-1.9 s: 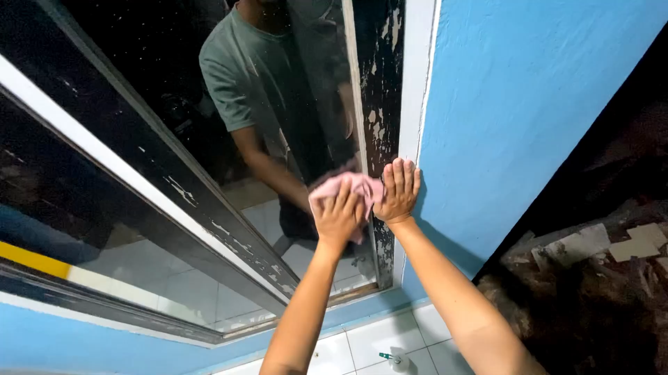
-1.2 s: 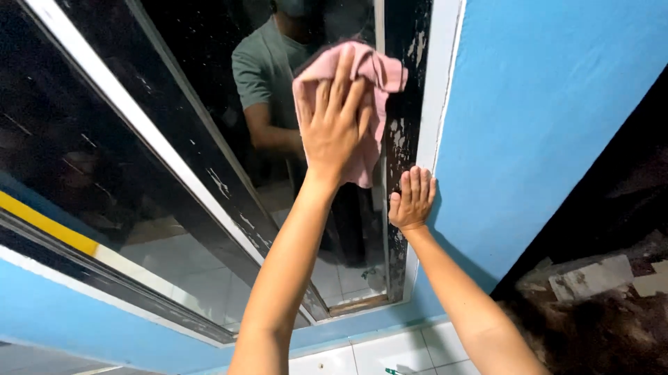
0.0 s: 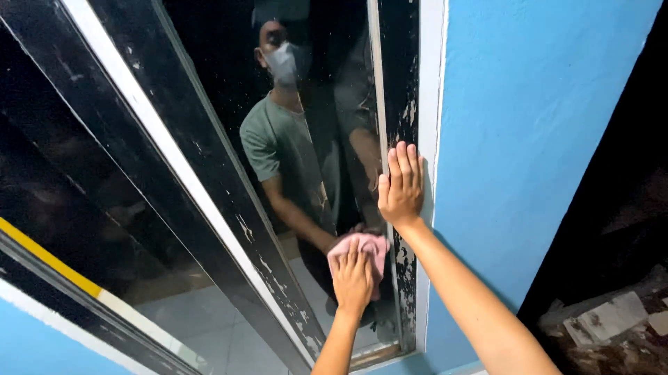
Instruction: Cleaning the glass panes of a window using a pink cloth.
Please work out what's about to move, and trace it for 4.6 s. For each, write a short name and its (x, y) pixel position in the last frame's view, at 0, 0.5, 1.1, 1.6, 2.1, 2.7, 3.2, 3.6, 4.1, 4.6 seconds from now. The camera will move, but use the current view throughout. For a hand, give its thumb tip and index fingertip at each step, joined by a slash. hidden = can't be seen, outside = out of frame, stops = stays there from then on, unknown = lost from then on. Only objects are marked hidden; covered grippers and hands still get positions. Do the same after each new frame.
pink cloth: (360, 255) (330, 174) (329, 262) (231, 183) (281, 251) (243, 194) (268, 232) (220, 221) (232, 245) (240, 254)
left hand: (367, 262)/(364, 250) (339, 173)/(330, 157) (337, 263)/(328, 252) (249, 170)/(225, 157) (296, 243)/(277, 232) (263, 181)/(240, 167) (285, 222)/(266, 212) (236, 211)/(209, 199) (244, 235)/(225, 227) (256, 248)/(231, 234)

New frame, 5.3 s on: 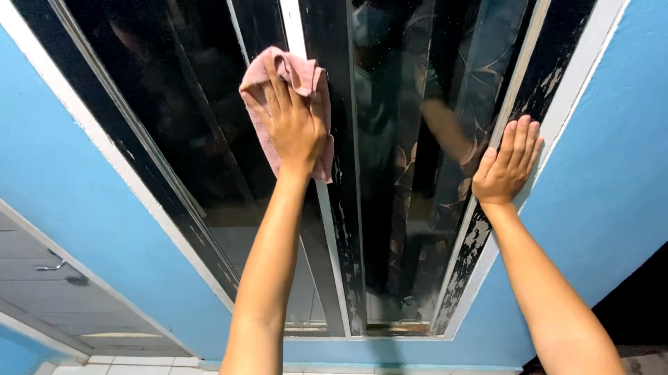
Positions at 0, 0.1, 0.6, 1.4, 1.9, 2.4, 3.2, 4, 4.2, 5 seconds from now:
pink cloth: (289, 104) (292, 112) (313, 160) (308, 159) (285, 67) (290, 49) (328, 74) (344, 153) (346, 164) (359, 183)
left hand: (315, 91)/(283, 64) (315, 107)/(293, 87) (330, 157)/(317, 140) (325, 155)/(314, 138) (304, 50)/(266, 21) (319, 34)/outside (356, 66)/(346, 40) (369, 151)/(361, 137) (370, 161)/(363, 148) (388, 181)/(364, 162)
right hand: (492, 148)/(514, 120) (493, 148)/(513, 120) (495, 143)/(516, 115) (494, 116)/(524, 80) (498, 116)/(530, 79) (496, 116)/(534, 80) (496, 120)/(533, 84) (499, 119)/(533, 82) (503, 118)/(535, 81) (496, 125)/(530, 91)

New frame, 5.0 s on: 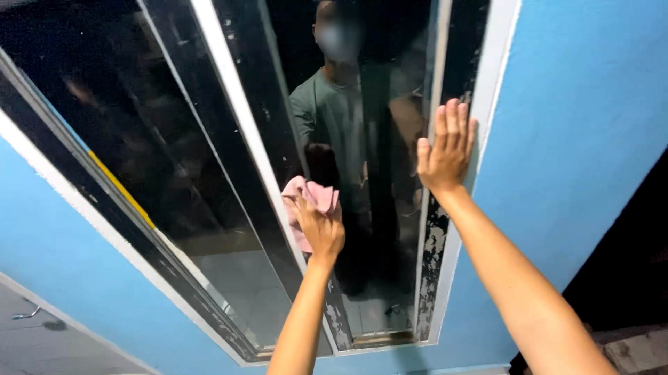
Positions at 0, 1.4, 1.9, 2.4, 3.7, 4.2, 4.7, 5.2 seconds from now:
pink cloth: (310, 206) (424, 241) (411, 256) (458, 233) (462, 137) (467, 104) (466, 87) (462, 88)
left hand: (338, 201)/(312, 186) (409, 187)/(417, 185) (384, 204)/(390, 201) (336, 194)/(320, 174) (312, 183)/(302, 161) (310, 189)/(300, 167) (309, 187)/(299, 164) (309, 181)/(298, 159)
right hand: (424, 139)/(444, 107) (435, 241)/(413, 234) (442, 240)/(418, 238) (453, 237)/(455, 213) (439, 141)/(462, 116) (445, 99)/(492, 63) (451, 88)/(481, 54) (448, 80)/(482, 47)

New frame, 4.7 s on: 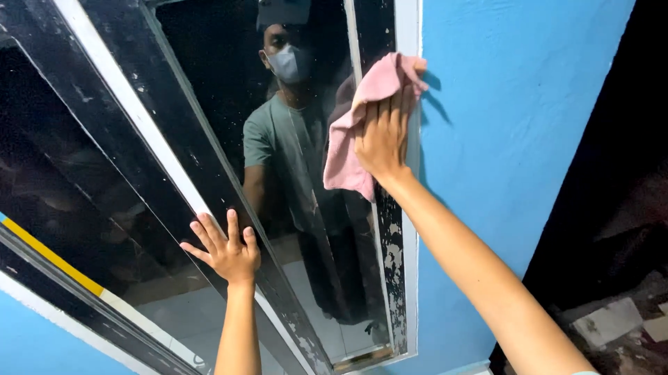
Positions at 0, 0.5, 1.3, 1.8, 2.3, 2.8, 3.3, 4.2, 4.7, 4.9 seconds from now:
pink cloth: (368, 120) (366, 121) (360, 119) (349, 32) outside (208, 15) (145, 42) (173, 145) (162, 117) (125, 75)
left hand: (247, 228)/(232, 209) (245, 223)/(229, 205) (243, 217)/(224, 200) (245, 223)/(226, 207) (239, 219)/(220, 201) (244, 218)/(225, 200) (246, 220)/(229, 202) (245, 223)/(230, 210) stops
right hand: (356, 121)/(374, 90) (351, 115)/(375, 83) (343, 119)/(363, 90) (330, 16)/outside outside (176, 7)/outside (99, 40)/outside (147, 144)/(126, 109) (124, 111)/(131, 79) (82, 67)/(64, 11)

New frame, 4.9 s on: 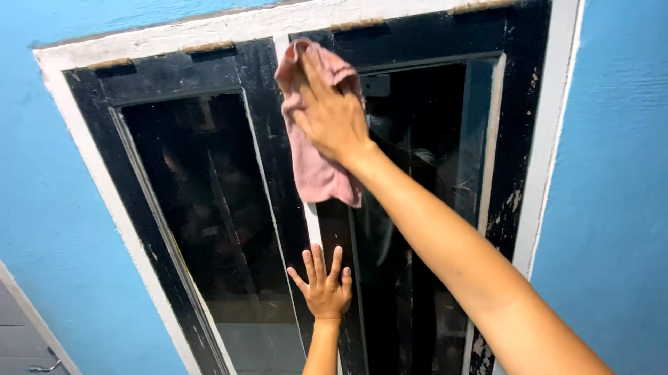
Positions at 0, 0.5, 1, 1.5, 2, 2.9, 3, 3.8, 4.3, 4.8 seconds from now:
pink cloth: (319, 123) (319, 159) (330, 199) (333, 208) (348, 227) (416, 271) (403, 274) (298, 294) (264, 255) (286, 205)
left hand: (345, 267)/(338, 246) (343, 265)/(335, 245) (346, 265)/(339, 260) (347, 266)/(339, 258) (354, 270)/(341, 246) (348, 260)/(343, 238) (348, 258)/(343, 235) (289, 261)/(302, 235) (272, 234)/(258, 227) (315, 205)/(292, 190)
right hand: (296, 112)/(303, 76) (295, 152)/(300, 111) (308, 192)/(314, 152) (316, 198)/(318, 166) (345, 216)/(338, 187) (375, 252)/(376, 220) (364, 258)/(364, 226) (297, 263)/(290, 242) (313, 263)/(322, 225) (314, 264)/(331, 226)

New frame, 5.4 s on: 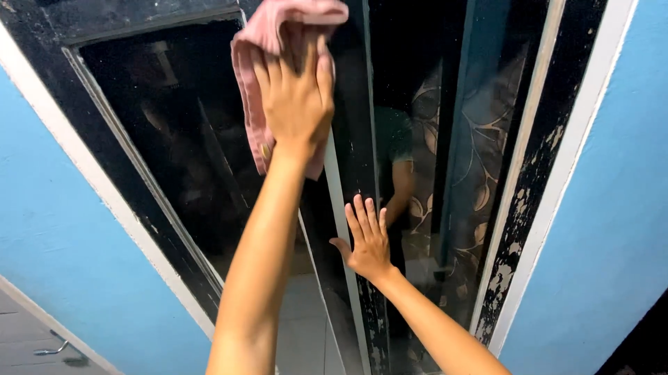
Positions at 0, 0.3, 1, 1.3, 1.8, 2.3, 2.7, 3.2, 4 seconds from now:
pink cloth: (282, 73) (273, 57) (316, 157) (311, 200) (282, 155) (203, 82) (163, 116) (208, 184) (259, 281)
left hand: (325, 60)/(312, 30) (320, 23)/outside (348, 155)/(338, 137) (341, 202)/(338, 195) (307, 147)/(296, 124) (233, 64)/(215, 40) (182, 87)/(160, 72) (231, 173)/(208, 157) (277, 275)/(266, 265)
right hand: (333, 240)/(350, 205) (334, 238)/(351, 205) (342, 230)/(356, 206) (349, 231)/(355, 204) (351, 222)/(353, 199) (346, 226)/(354, 202) (343, 227)/(351, 203) (349, 227)/(360, 203) (349, 232)/(358, 207)

